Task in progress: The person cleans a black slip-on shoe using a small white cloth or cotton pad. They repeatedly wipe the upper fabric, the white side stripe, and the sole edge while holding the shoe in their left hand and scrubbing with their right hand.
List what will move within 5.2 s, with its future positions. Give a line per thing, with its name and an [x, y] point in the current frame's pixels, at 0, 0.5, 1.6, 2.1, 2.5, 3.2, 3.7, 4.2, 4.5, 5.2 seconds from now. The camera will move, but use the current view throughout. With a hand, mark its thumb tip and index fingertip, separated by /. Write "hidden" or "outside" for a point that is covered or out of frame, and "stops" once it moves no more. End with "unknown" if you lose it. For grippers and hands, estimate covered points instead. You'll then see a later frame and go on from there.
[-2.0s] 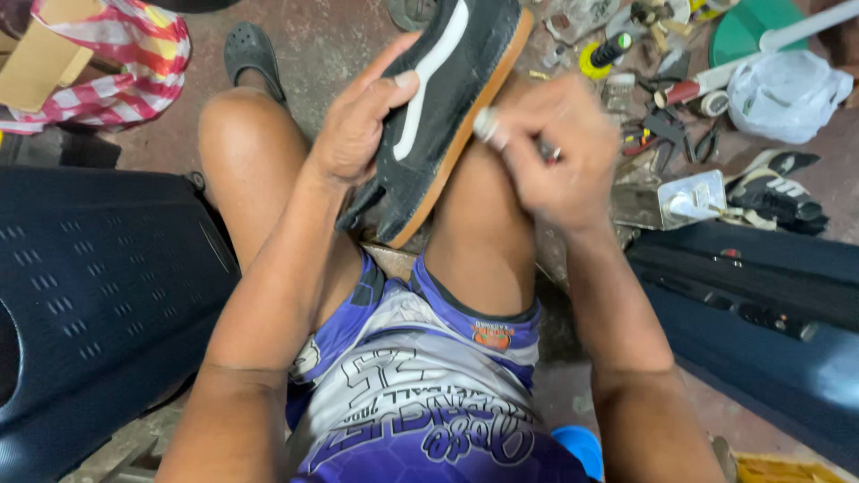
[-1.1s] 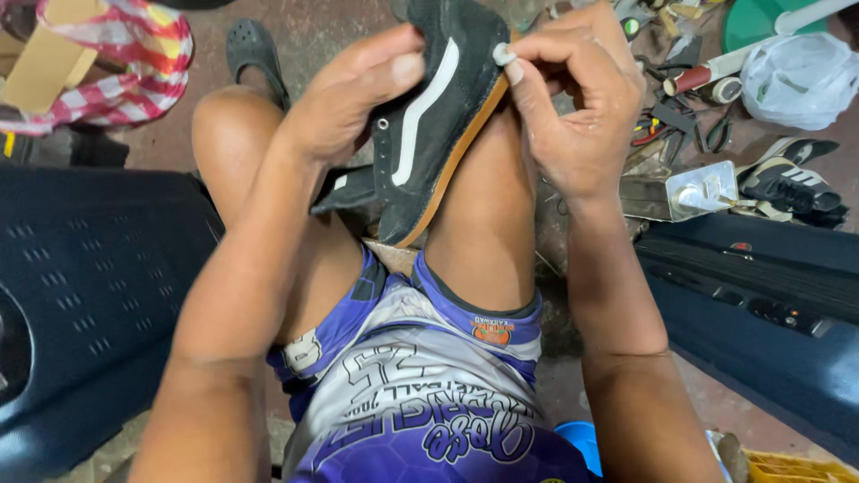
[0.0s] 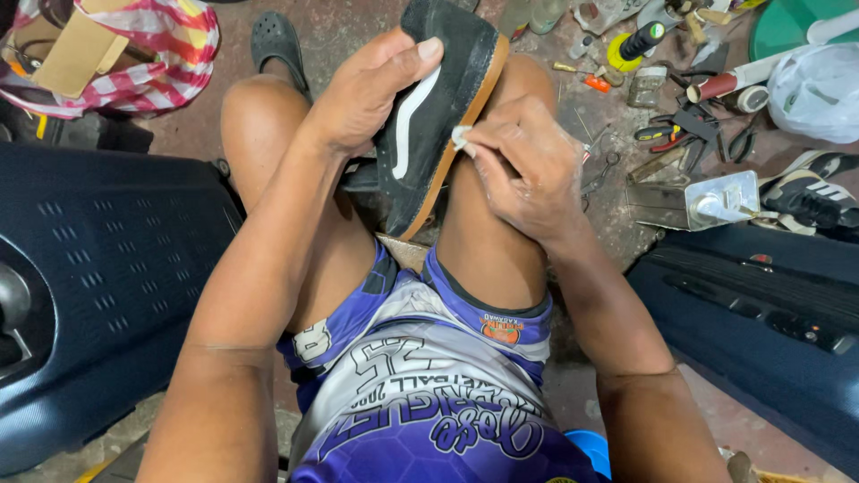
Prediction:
black sneaker with white stripe and gum sole: [435, 110] [423, 108] [470, 101] [453, 105] [432, 88] [427, 69] [428, 77] [425, 85] [442, 79] [453, 86]
small white cloth wad: [460, 136] [436, 150] [526, 71] [508, 103] [497, 116] [490, 108] [486, 142] [456, 189] [464, 115] [469, 98]
left hand: [434, 50]/[459, 77] [412, 39]/[436, 48] [450, 147]/[470, 119] [422, 72]/[446, 91] [374, 55]/[419, 54] [412, 146]/[451, 104] [444, 205]/[407, 192] [412, 112]/[438, 97] [429, 119]/[454, 117] [442, 117]/[461, 121]
right hand: [473, 131]/[472, 121] [445, 157]/[443, 150] [532, 92]/[541, 93] [514, 113]/[524, 103] [494, 126]/[503, 122] [498, 124]/[509, 118] [493, 154]/[500, 148] [466, 193]/[470, 186] [472, 122]/[477, 115] [479, 103]/[481, 97]

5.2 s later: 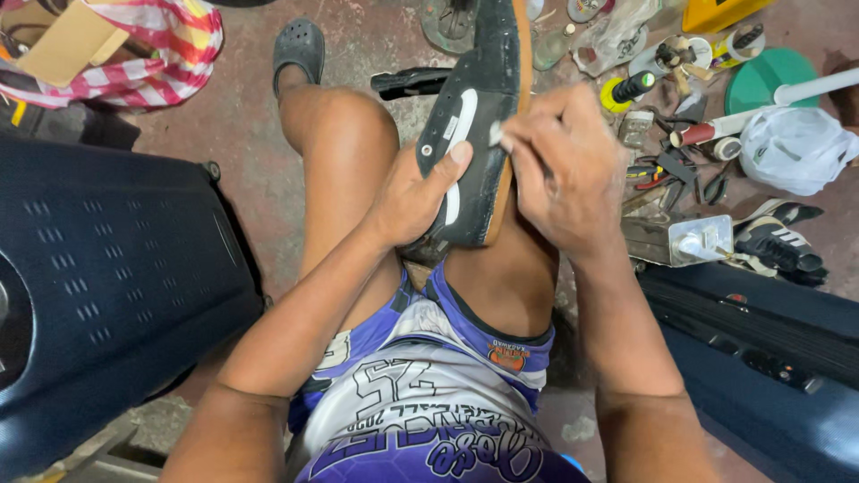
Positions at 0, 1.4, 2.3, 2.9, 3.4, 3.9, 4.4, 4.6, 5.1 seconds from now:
black sneaker with white stripe and gum sole: [476, 118] [468, 129] [461, 127] [471, 113] [476, 112] [469, 128] [442, 164] [442, 160] [436, 151]
small white cloth wad: [497, 133] [480, 206] [480, 211] [491, 196] [500, 182] [571, 180] [496, 162] [479, 167] [467, 124]
left hand: [465, 146]/[479, 151] [456, 120]/[480, 133] [442, 125]/[466, 128] [449, 120]/[477, 113] [462, 73]/[486, 102] [444, 122]/[473, 115] [412, 194]/[446, 155] [405, 191]/[445, 158] [427, 208]/[450, 159]
right hand: [505, 138]/[509, 133] [482, 220]/[480, 213] [485, 216]/[488, 210] [550, 46]/[553, 47] [508, 181]/[511, 178] [579, 183]/[584, 173] [508, 169]/[510, 156] [483, 173]/[488, 162] [474, 130]/[476, 127]

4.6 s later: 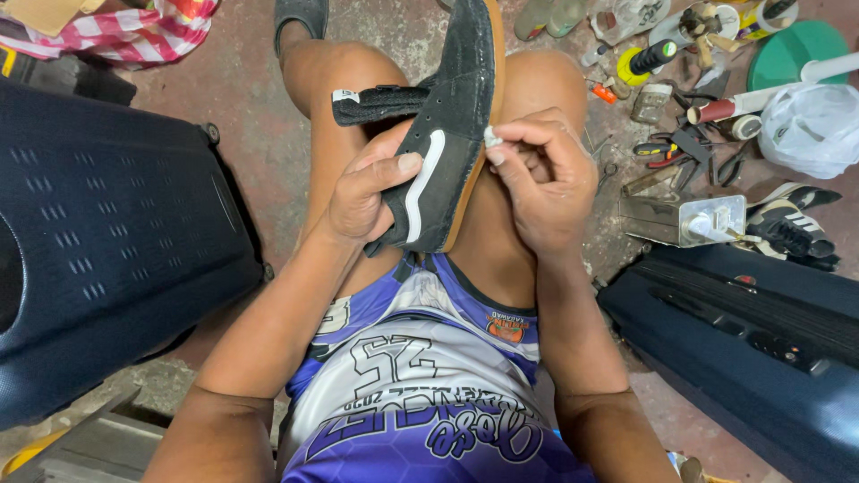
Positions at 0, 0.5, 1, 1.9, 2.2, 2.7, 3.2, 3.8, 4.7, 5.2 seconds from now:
black sneaker with white stripe and gum sole: [452, 127] [446, 117] [444, 113] [441, 114] [440, 117] [438, 121] [425, 124] [453, 152] [458, 171] [438, 155]
small white cloth wad: [491, 137] [481, 88] [475, 115] [454, 145] [455, 137] [478, 72] [476, 143] [498, 135] [514, 117] [521, 177]
left hand: [411, 160]/[455, 125] [434, 180]/[461, 128] [435, 174]/[456, 124] [422, 153]/[445, 113] [410, 136]/[439, 104] [389, 124]/[431, 106] [367, 133]/[418, 114] [423, 204]/[443, 161] [435, 224]/[445, 167] [393, 162]/[412, 133]
right hand: [496, 144]/[502, 132] [488, 95]/[491, 91] [488, 105]/[490, 104] [467, 141]/[471, 136] [461, 132]/[467, 128] [484, 74]/[491, 76] [479, 157]/[483, 150] [512, 122]/[516, 122] [525, 114]/[530, 117] [525, 169]/[537, 171]

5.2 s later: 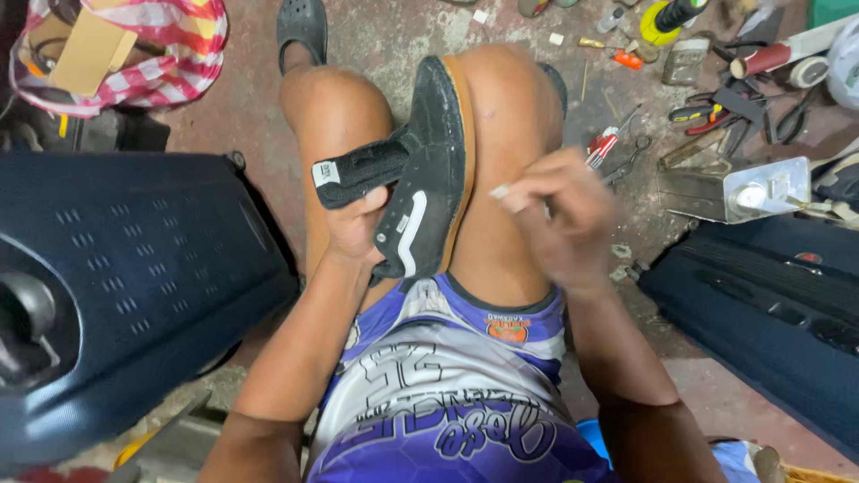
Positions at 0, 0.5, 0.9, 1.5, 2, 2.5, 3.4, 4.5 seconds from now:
black sneaker with white stripe and gum sole: [428, 170] [441, 167] [436, 168] [425, 163] [433, 168] [441, 189] [448, 164] [436, 171]
small white cloth wad: [499, 192] [481, 143] [471, 112] [541, 123] [484, 158] [506, 107] [514, 118] [536, 157]
left hand: [382, 184]/[400, 151] [337, 141]/[440, 131] [331, 146]/[434, 141] [314, 151]/[414, 150] [307, 128]/[431, 121] [334, 162]/[437, 161] [368, 131]/[443, 146] [440, 264]/[466, 166]
right hand: [503, 183]/[515, 185] [487, 140]/[492, 140] [479, 108]/[483, 110] [546, 117]/[554, 116] [491, 154]/[499, 151] [518, 112]/[527, 116] [523, 119]/[530, 119] [538, 150]/[549, 148]

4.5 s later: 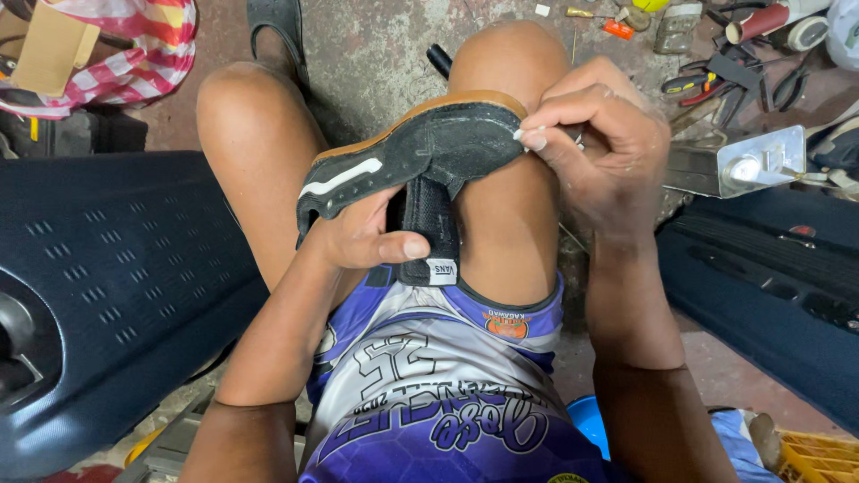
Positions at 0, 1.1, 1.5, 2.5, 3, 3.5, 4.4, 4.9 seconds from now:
black sneaker with white stripe and gum sole: [416, 154] [396, 180] [380, 184] [383, 186] [379, 186] [380, 186] [425, 131] [433, 118]
small white cloth wad: [519, 134] [458, 155] [439, 174] [474, 169] [492, 178] [463, 174] [496, 74] [515, 76]
left hand: [424, 253]/[450, 147] [460, 270]/[462, 161] [474, 273]/[473, 181] [474, 271]/[465, 186] [473, 271]/[467, 178] [479, 270]/[475, 177] [327, 99]/[421, 105] [327, 63]/[416, 91]
right hand: [522, 126]/[533, 123] [471, 166]/[470, 150] [458, 175]/[465, 165] [480, 177]/[483, 163] [501, 168]/[507, 166] [482, 169]/[490, 165] [519, 69]/[522, 75] [521, 91]/[526, 89]

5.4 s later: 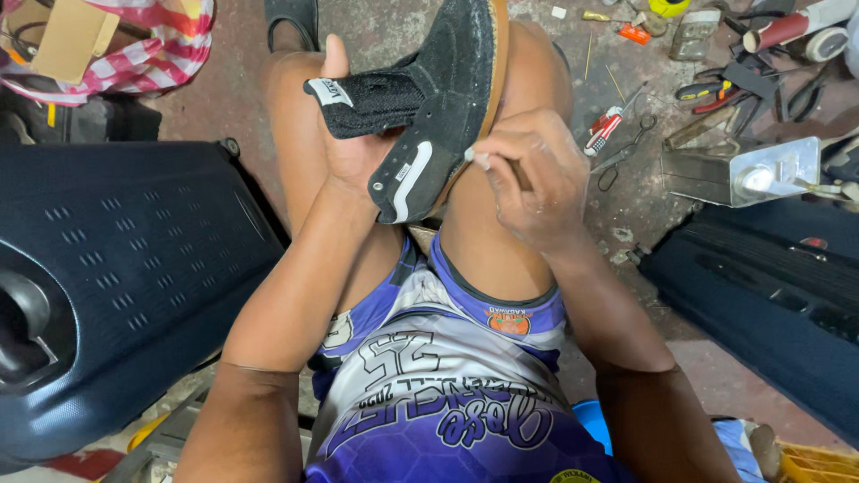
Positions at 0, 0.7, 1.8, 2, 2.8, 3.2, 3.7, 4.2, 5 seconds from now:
black sneaker with white stripe and gum sole: [436, 110] [455, 115] [398, 176] [382, 181] [365, 184] [375, 187] [384, 185] [356, 175] [352, 115]
small white cloth wad: [471, 154] [522, 27] [556, 128] [507, 137] [493, 167] [423, 183] [384, 193] [452, 153] [550, 76]
left hand: [325, 45]/[440, 57] [371, 107]/[461, 95] [477, 270]/[471, 163] [474, 254]/[455, 177] [456, 270]/[447, 186] [470, 254]/[458, 190] [477, 248]/[442, 215] [453, 251]/[433, 166] [186, 88]/[331, 71]
right hand: [478, 151]/[485, 148] [531, 22]/[540, 21] [567, 120]/[573, 103] [527, 126]/[516, 113] [506, 159]/[503, 152] [429, 178]/[423, 171] [391, 171]/[387, 168] [480, 134]/[474, 134] [556, 74]/[575, 55]

